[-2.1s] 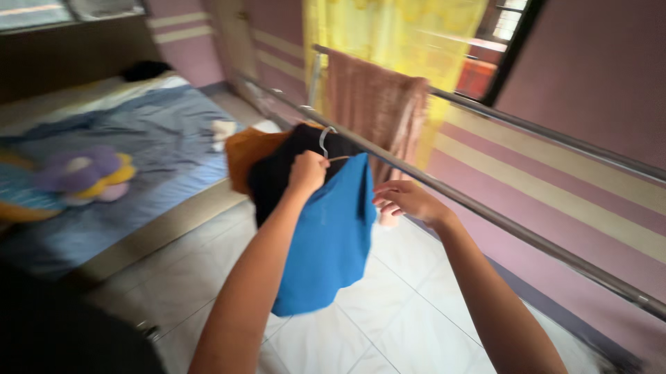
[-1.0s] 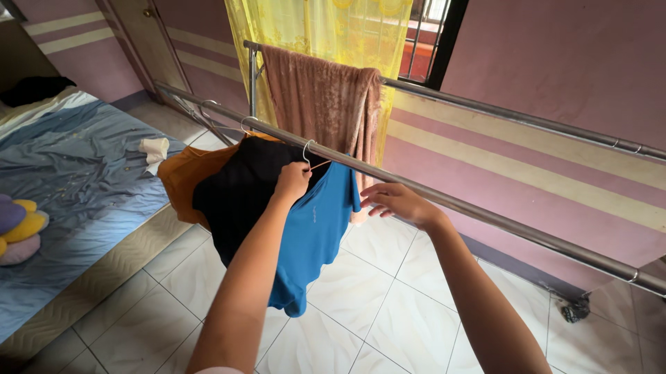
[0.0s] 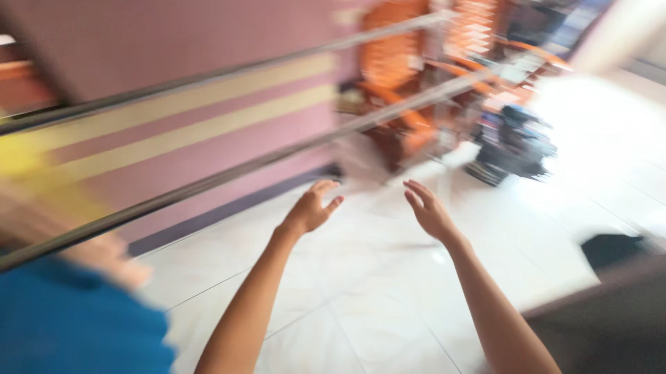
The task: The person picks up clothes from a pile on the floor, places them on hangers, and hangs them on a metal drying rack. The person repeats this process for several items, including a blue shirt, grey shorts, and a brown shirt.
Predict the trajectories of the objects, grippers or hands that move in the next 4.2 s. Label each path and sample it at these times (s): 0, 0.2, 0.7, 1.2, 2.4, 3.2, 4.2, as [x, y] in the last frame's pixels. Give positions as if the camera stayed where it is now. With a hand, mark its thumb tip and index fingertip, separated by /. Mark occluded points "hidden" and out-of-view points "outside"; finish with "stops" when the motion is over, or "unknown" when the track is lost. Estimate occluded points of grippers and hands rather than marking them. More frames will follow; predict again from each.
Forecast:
left hand: [342, 198]/[336, 184] [422, 197]/[420, 183] [545, 178]/[544, 170] [607, 125]/[607, 120] [582, 41]/[578, 38] [604, 27]/[598, 25] outside
right hand: [407, 194]/[405, 184] [504, 205]/[503, 196] [608, 205]/[612, 202] outside [628, 32]/[621, 32] [641, 15]/[633, 14] outside

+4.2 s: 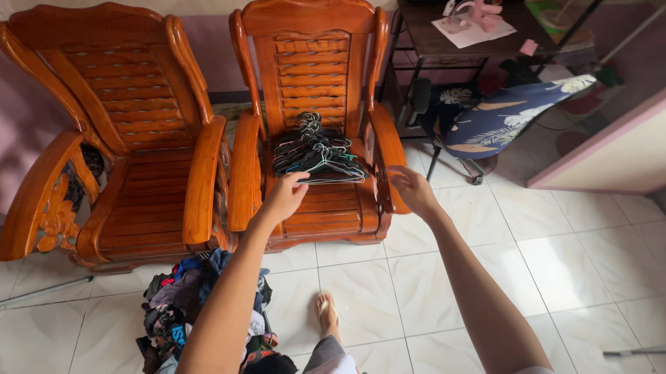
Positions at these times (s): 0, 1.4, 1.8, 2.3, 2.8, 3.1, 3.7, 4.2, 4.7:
mint green wire hanger: [327, 168] [327, 168] [327, 168] [321, 178] [326, 183] [320, 175] [313, 142] [257, 145] [196, 256]
left hand: [307, 186]/[308, 175] [309, 150]/[308, 145] [308, 178]/[307, 174] [305, 182]/[305, 178] [307, 196]/[307, 193] [302, 186]/[300, 182] [284, 156]/[281, 146] [223, 185]/[214, 175] [184, 351]/[163, 351]
right hand: [396, 180]/[389, 168] [360, 134]/[356, 132] [335, 176]/[335, 173] [326, 173]/[326, 171] [334, 191]/[335, 179] [329, 177]/[324, 174] [322, 134]/[317, 133] [265, 137]/[258, 137] [186, 242]/[180, 246]

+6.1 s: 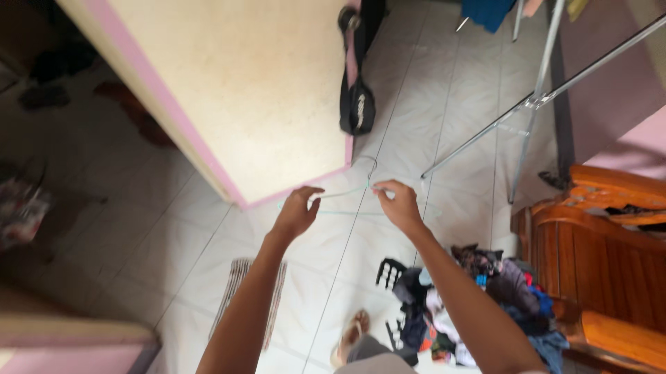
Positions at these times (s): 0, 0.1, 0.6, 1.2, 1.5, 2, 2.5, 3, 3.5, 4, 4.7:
mint green wire hanger: [364, 202] [377, 179] [455, 153] [515, 201] [515, 220] [509, 246] [513, 263] [557, 349] [508, 358] [479, 338] [549, 329]
dark slate-blue T-shirt: [543, 348] [543, 348] [543, 348] [543, 348] [543, 348] [543, 348] [543, 348] [543, 348] [543, 348] [496, 343] [472, 292]
left hand: [318, 201]/[323, 191] [331, 177]/[337, 171] [418, 134]/[425, 132] [514, 168]/[513, 166] [523, 185]/[521, 182] [515, 209]/[518, 205] [524, 224]/[534, 218] [532, 265]/[543, 263] [473, 309]/[475, 309] [467, 322]/[476, 323] [517, 281]/[526, 288]
right hand: [380, 191]/[376, 186] [391, 172]/[387, 167] [472, 155]/[471, 150] [538, 215]/[544, 213] [540, 239]/[548, 235] [531, 269]/[539, 263] [536, 287]/[546, 283] [557, 373]/[569, 372] outside [475, 361]/[480, 360] [528, 351]/[529, 349]

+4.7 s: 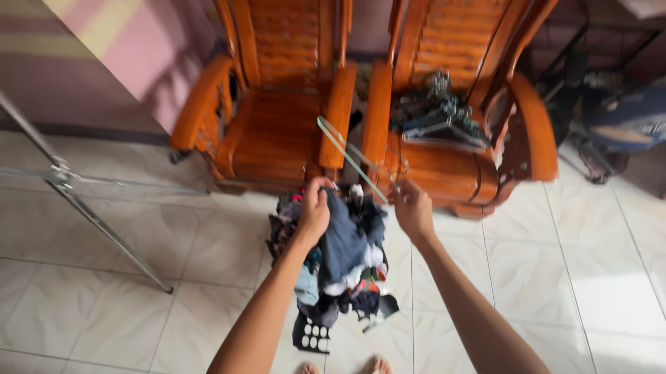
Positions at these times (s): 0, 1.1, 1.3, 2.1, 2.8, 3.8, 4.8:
mint green wire hanger: [369, 175] [364, 105] [362, 99] [381, 185] [368, 187] [361, 228] [424, 201]
dark slate-blue T-shirt: [341, 237] [340, 223] [362, 212] [333, 261] [340, 256] [328, 272] [323, 244]
left hand: [326, 196]/[333, 189] [319, 226]/[301, 194] [363, 233]/[350, 233] [301, 188]/[307, 177] [341, 244]/[335, 229] [312, 179]/[323, 187] [238, 180]/[234, 168]
right hand: [395, 192]/[391, 191] [364, 118]/[370, 109] [356, 116]/[362, 104] [347, 179]/[381, 157] [344, 175]/[358, 170] [342, 219]/[351, 202] [414, 178]/[428, 181]

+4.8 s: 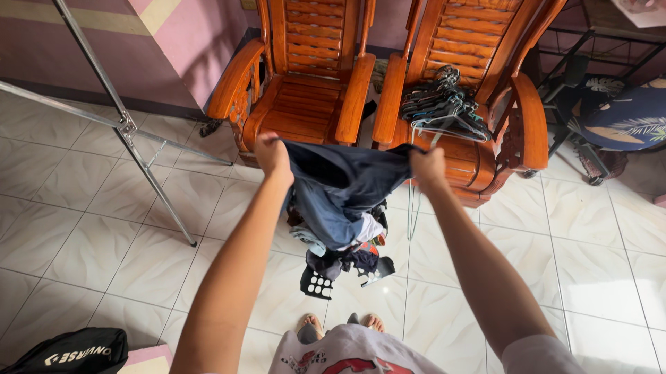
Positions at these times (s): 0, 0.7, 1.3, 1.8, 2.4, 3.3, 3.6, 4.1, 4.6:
mint green wire hanger: [418, 171] [377, 156] [406, 167] [388, 146] [401, 145] [354, 166] [352, 168] [355, 155] [349, 148]
dark slate-blue T-shirt: [338, 189] [334, 192] [338, 200] [321, 199] [314, 199] [317, 209] [312, 204] stops
left hand: [276, 140]/[274, 130] [329, 135]/[321, 130] [302, 160]/[308, 157] [302, 169]/[317, 139] [288, 165]/[297, 132] [339, 166]/[344, 156] [340, 166]/[345, 154] [342, 150]/[341, 146] [337, 139]/[337, 131]
right hand: [412, 152]/[423, 155] [367, 173]/[386, 155] [395, 164]/[419, 147] [404, 129]/[403, 140] [423, 128]/[421, 129] [353, 154]/[351, 154] [350, 153]/[352, 157] [354, 177]/[362, 162] [338, 202]/[343, 186]

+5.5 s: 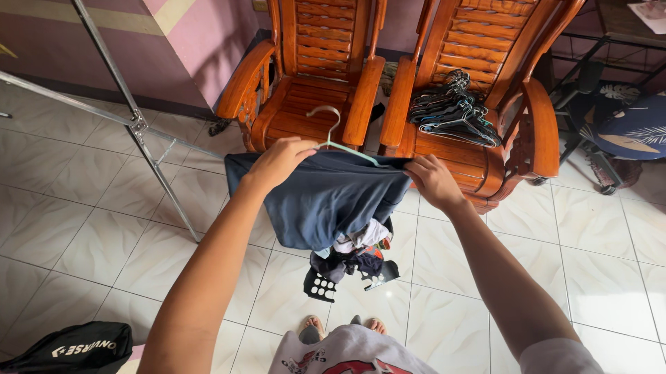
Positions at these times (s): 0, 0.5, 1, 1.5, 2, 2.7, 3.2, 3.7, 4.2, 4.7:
mint green wire hanger: [328, 154] [350, 140] [366, 143] [377, 142] [362, 152] [344, 142] [351, 137] [354, 147] [353, 146] [331, 115]
dark slate-blue T-shirt: [323, 197] [339, 193] [336, 193] [335, 194] [340, 198] [333, 192] [336, 191] [339, 200] [336, 196] [329, 182]
left hand: [314, 153]/[316, 146] [333, 137]/[328, 120] [300, 163]/[286, 159] [269, 148]/[253, 151] [307, 159]/[302, 161] [308, 151]/[301, 152] [312, 145]/[306, 145] [324, 156]/[320, 148] [323, 148]/[314, 146] [280, 134]/[277, 131]
right hand: [406, 174]/[406, 169] [381, 144]/[391, 146] [397, 144]/[409, 151] [405, 146]/[416, 153] [391, 152]/[404, 157] [404, 157]/[415, 145] [423, 151]/[431, 128] [386, 146]/[382, 139] [386, 150]/[380, 141] [390, 134]/[392, 116]

